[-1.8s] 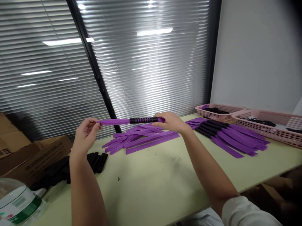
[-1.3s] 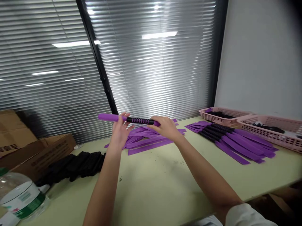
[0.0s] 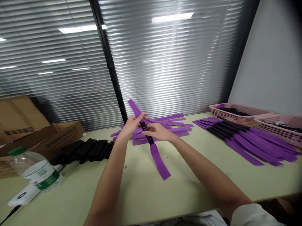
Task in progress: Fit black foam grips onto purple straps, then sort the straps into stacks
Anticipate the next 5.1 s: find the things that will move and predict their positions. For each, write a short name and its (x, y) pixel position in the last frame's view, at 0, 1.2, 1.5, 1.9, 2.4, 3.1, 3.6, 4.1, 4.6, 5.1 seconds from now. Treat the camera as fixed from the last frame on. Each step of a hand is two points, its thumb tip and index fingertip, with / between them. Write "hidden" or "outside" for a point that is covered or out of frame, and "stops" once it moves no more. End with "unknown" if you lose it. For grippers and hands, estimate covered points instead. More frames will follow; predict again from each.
purple strap with black ribbed grip: (147, 133) (145, 139) (144, 141) (148, 144) (156, 146) (158, 147) stops
left hand: (144, 113)/(148, 113) (143, 114)/(145, 112) (145, 118)/(147, 116) (136, 124)/(134, 117) (132, 144)/(132, 141) (138, 136)/(134, 130) (138, 139)/(135, 132) (116, 138)/(114, 134) (112, 138)/(112, 136) (149, 151)/(148, 147)
right hand: (143, 133)/(147, 134) (141, 143)/(143, 139) (141, 145)/(144, 141) (146, 147)/(148, 145) (161, 148)/(156, 146) (171, 142)/(168, 138) (167, 149)/(165, 147) (188, 125)/(186, 122) (208, 124)/(203, 122) (183, 134)/(180, 133)

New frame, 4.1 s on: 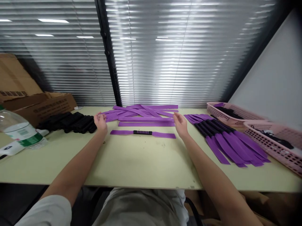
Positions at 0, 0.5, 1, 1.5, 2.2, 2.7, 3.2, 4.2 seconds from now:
left hand: (102, 116)/(101, 113) (98, 115)/(98, 113) (130, 133)/(130, 130) (135, 134)/(135, 132) (134, 129)/(135, 126) (131, 124)/(124, 124) (135, 125)/(130, 127) (138, 127)/(139, 129)
right hand: (174, 116)/(173, 113) (195, 119)/(191, 117) (166, 124)/(164, 123) (153, 135)/(152, 133) (152, 132)/(151, 128) (148, 135)/(143, 134) (152, 125)/(150, 126) (153, 126)/(149, 129)

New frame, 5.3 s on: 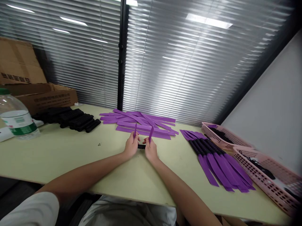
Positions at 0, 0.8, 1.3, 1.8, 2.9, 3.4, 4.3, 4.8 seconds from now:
purple strap with black ribbed grip: (142, 146) (142, 147) (141, 148) (141, 148) (148, 139) (147, 137) (158, 132) (212, 145)
left hand: (137, 133)/(138, 136) (140, 141)/(136, 133) (140, 141)/(138, 132) (140, 141)/(140, 134) (128, 128)/(121, 126) (142, 144)/(142, 133) (138, 138)/(141, 132) (135, 140)/(134, 132)
right hand: (148, 138)/(144, 141) (145, 142)/(148, 141) (145, 142)/(148, 142) (144, 142)/(146, 142) (159, 138)/(163, 137) (157, 136)/(165, 133) (167, 135)/(167, 130) (211, 149)/(215, 149)

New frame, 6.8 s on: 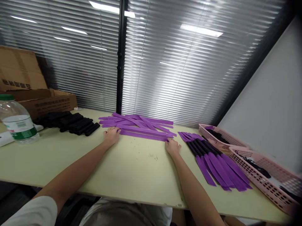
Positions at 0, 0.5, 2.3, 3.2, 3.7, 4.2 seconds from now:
flat purple strap: (143, 136) (142, 142) (137, 142) stops
black foam grip: (93, 129) (93, 129) (115, 134) (145, 146) (166, 154) (177, 150)
left hand: (120, 130)/(120, 131) (121, 134)/(121, 133) (112, 121)/(113, 126) (117, 124)/(120, 129) (124, 131)/(123, 136) unknown
right hand: (167, 141)/(167, 140) (166, 139)/(169, 141) (155, 142)/(156, 145) (166, 138)/(165, 141) (167, 143)/(171, 149) (173, 144)/(177, 143)

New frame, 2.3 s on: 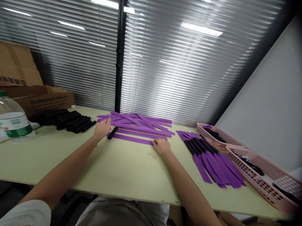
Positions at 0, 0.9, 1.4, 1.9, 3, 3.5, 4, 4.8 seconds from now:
black foam grip: (113, 132) (143, 144) (164, 152) (175, 149) (135, 138) (127, 136) (111, 132) (97, 132)
left hand: (111, 119)/(111, 125) (115, 122)/(118, 127) (123, 130)/(121, 135) unknown
right hand: (154, 141)/(154, 144) (164, 137)/(163, 140) (165, 142)/(169, 148) (171, 142)/(175, 141) (167, 138)/(167, 140) stops

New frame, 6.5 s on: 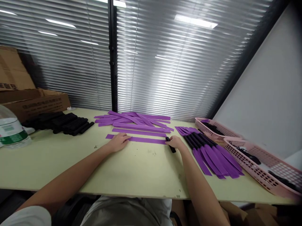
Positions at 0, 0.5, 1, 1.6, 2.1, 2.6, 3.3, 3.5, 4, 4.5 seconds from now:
black foam grip: (171, 144) (174, 142) (173, 142) (132, 142) (102, 142) (93, 138) (98, 136) (98, 136) (160, 152) (183, 164)
left hand: (128, 140)/(131, 137) (131, 142)/(134, 140) (129, 140)/(132, 141) (113, 128)/(116, 127) (100, 128)/(97, 131) (100, 136)/(96, 135) (103, 136)/(101, 136) (107, 135)/(102, 135) (116, 124)/(116, 128) (128, 141)/(129, 141)
right hand: (166, 141)/(169, 141) (170, 139)/(174, 140) (170, 136)/(170, 138) (165, 133)/(164, 134) (164, 134)/(163, 136) (163, 135)/(163, 137) (164, 134)/(164, 136) (164, 134)/(164, 136) (168, 133)/(168, 135) (175, 152)/(175, 144)

